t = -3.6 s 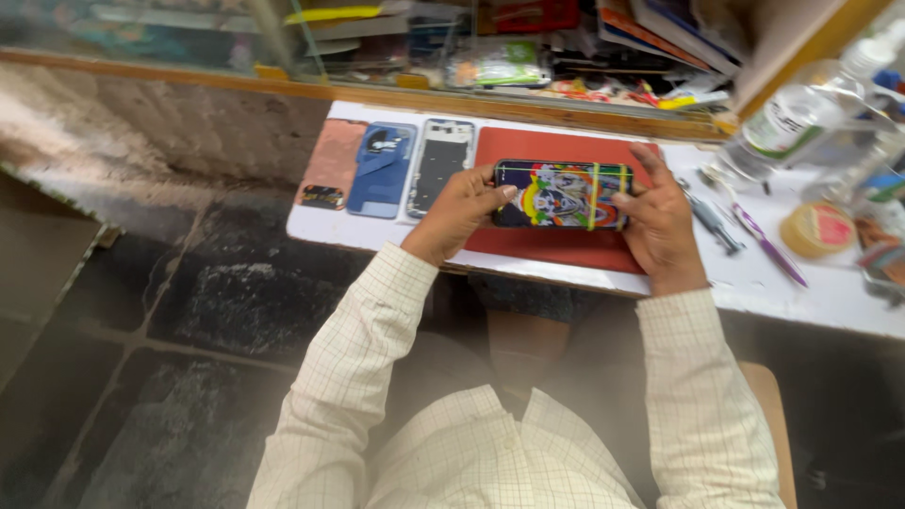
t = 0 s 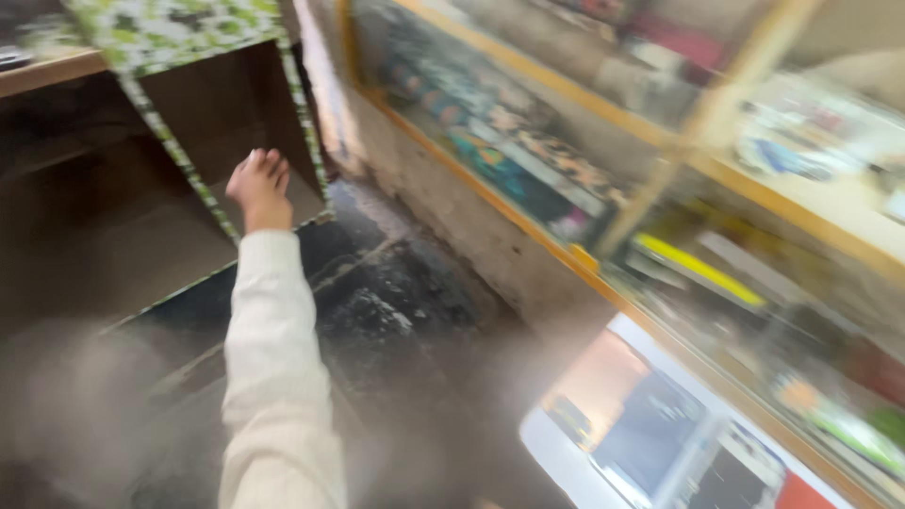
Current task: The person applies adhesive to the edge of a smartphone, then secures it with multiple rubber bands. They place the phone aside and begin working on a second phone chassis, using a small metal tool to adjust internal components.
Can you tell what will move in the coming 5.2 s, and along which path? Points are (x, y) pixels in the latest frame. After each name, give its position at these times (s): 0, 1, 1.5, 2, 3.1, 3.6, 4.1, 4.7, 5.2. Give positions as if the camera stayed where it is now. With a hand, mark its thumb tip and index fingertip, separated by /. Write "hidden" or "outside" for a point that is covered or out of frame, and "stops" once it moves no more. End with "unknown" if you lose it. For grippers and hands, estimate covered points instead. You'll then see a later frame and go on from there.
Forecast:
left hand: (257, 141)/(259, 142) outside outside outside outside (340, 180)/(341, 185) (494, 437)/(484, 447) (518, 494)/(517, 488) unknown
right hand: (812, 478)/(792, 486) outside outside outside outside outside (686, 409)/(659, 393) (321, 151)/(315, 149) (200, 5)/(202, 18)

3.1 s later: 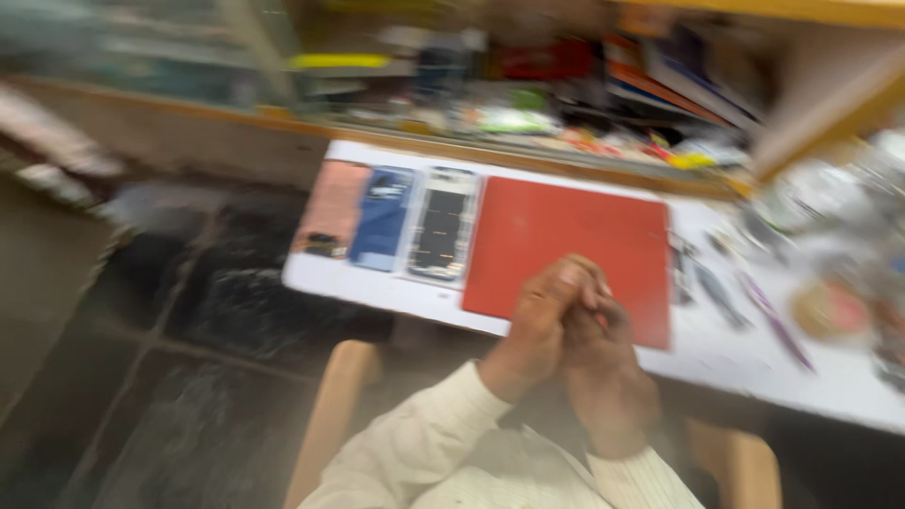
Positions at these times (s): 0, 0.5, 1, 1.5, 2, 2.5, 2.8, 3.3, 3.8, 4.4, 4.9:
folded yellow banknote: hidden hidden hidden hidden hidden outside (26, 159) hidden hidden hidden hidden
left hand: (571, 270)/(587, 302) outside (332, 321)/(339, 334) (384, 348)/(390, 344) unknown
right hand: (623, 369)/(594, 297) (594, 250)/(589, 218) (405, 196)/(394, 198) outside outside outside (63, 186)/(71, 182) outside outside (746, 494)/(721, 506) (776, 311)/(782, 302)

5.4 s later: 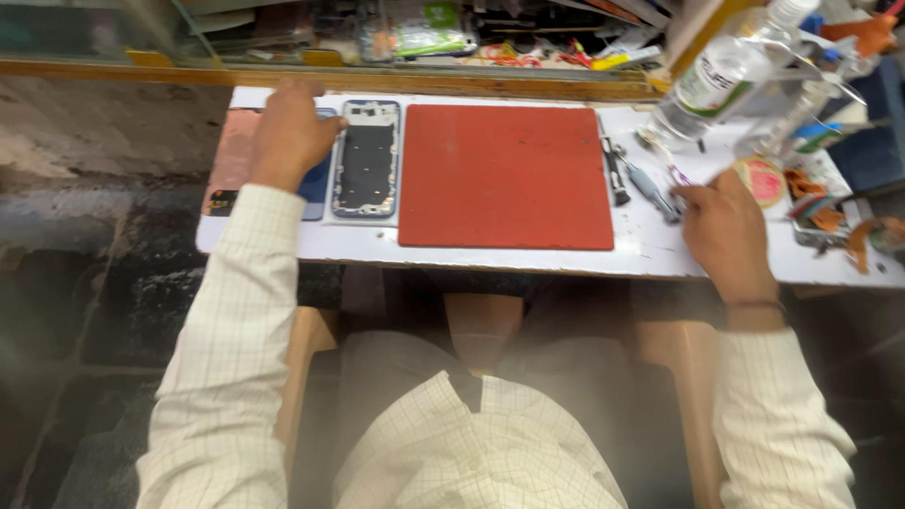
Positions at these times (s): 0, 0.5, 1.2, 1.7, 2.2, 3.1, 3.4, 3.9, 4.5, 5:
blue phone chassis with black and silver interior: (369, 158) (369, 158) (352, 163) (346, 155) (343, 90) (510, 126) (500, 124) (503, 145) stops
small thin metal blade: hidden hidden hidden (667, 281) (631, 240) (551, 149) (548, 155) (542, 145) (532, 117) (533, 114)
left hand: (345, 124)/(319, 96) (387, 138)/(348, 116) (364, 113)/(353, 98) (349, 97)/(350, 93) (339, 43)/(331, 33) (505, 69)/(505, 78) (451, 38)/(524, 60) (472, 83)/(536, 94) stops
right hand: (692, 203)/(674, 191) (700, 267)/(698, 248) (677, 294)/(685, 277) (681, 297)/(684, 287) (700, 287)/(703, 288) (556, 159)/(562, 145) (549, 164)/(554, 152) (548, 153)/(549, 146) (532, 126)/(535, 114) (535, 124)/(537, 111)

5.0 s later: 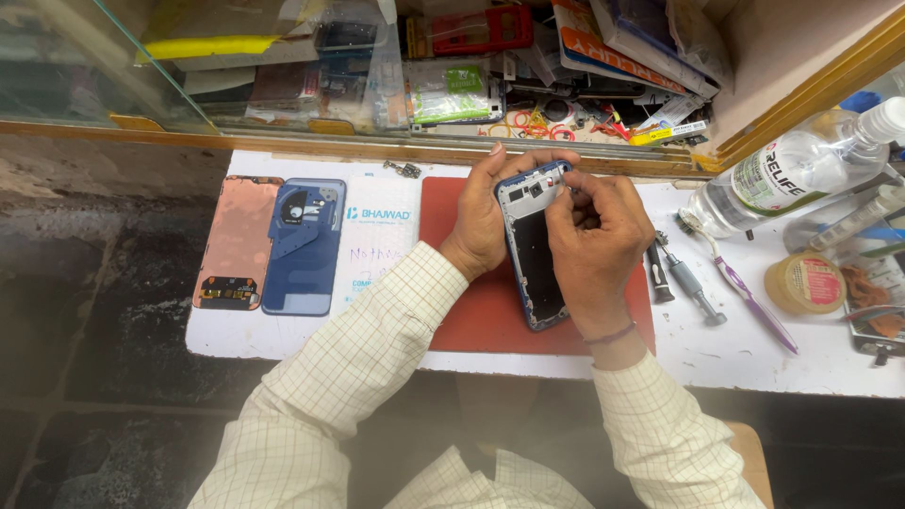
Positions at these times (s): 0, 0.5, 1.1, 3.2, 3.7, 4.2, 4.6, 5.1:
blue phone chassis with black and silver interior: (534, 245) (531, 244) (529, 243) (560, 218) (531, 241) (541, 238) (510, 248) (530, 242)
small thin metal blade: (561, 180) (559, 178) (558, 178) hidden (556, 179) (586, 248) (579, 256) (592, 264)
left hand: (496, 142)/(569, 157) (496, 143)/(567, 156) (496, 141)/(567, 154) (542, 168)/(550, 138) (501, 145)/(560, 148) (517, 157)/(551, 158) (498, 174)/(504, 173) (516, 158)/(528, 153)
right hand: (563, 190)/(567, 177) (560, 188)/(565, 176) (558, 185)/(563, 177) (559, 178)/(557, 175) (559, 182)/(564, 181) (591, 253)/(594, 248) (570, 259)/(575, 262) (888, 256)/outside

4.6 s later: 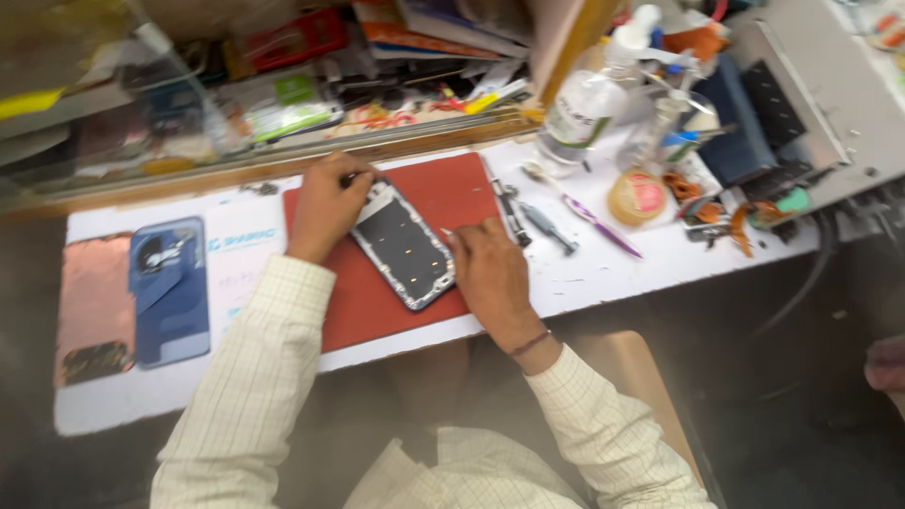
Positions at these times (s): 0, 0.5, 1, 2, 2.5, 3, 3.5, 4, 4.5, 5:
blue phone chassis with black and silver interior: (400, 245) (399, 234) (399, 234) (399, 234) (399, 234) (399, 234) (399, 234) (416, 236) (415, 239) (412, 208)
small thin metal blade: (448, 235) (454, 239) (454, 239) (454, 239) (454, 239) (454, 239) (462, 230) (459, 235) (480, 221) (439, 155)
dark blue flat tablet: (730, 130) (729, 120) (694, 148) hidden hidden hidden hidden hidden hidden hidden
left hand: (368, 177)/(375, 175) (364, 159)/(373, 152) (412, 435)/(377, 340) unknown
right hand: (455, 239)/(460, 241) (718, 164)/(754, 148) (690, 275)/(724, 244) unknown

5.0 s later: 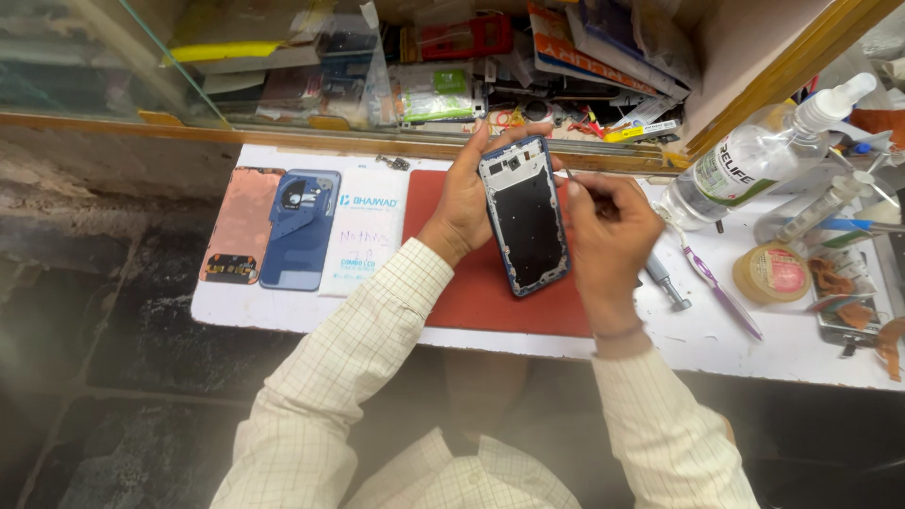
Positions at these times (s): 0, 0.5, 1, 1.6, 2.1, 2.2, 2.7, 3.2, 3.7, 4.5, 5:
blue phone chassis with black and silver interior: (525, 216) (518, 224) (518, 224) (512, 225) (507, 223) (505, 223) (501, 217) (509, 177) (512, 171) (523, 212) (529, 219)
small thin metal blade: (566, 174) (540, 162) (542, 159) (525, 164) (518, 170) (514, 172) (510, 175) hidden hidden hidden hidden
left hand: (479, 119)/(544, 126) (485, 141)/(541, 142) (487, 143)/(544, 144) (489, 143)/(546, 144) (488, 143)/(546, 145) (488, 143)/(547, 144) (487, 141)/(546, 143) (483, 139)/(547, 147) (478, 135)/(549, 148) (483, 140)/(561, 138) (507, 209)/(567, 141)
right hand: (575, 186)/(577, 180) (544, 163)/(548, 166) (547, 165)/(550, 165) (529, 175)/(534, 174) (521, 179)/(526, 178) (516, 181)/(523, 180) (514, 182)/(519, 182) (509, 185)/(516, 183) (497, 195)/(500, 190) (565, 180)/(575, 158) (563, 182)/(571, 171)

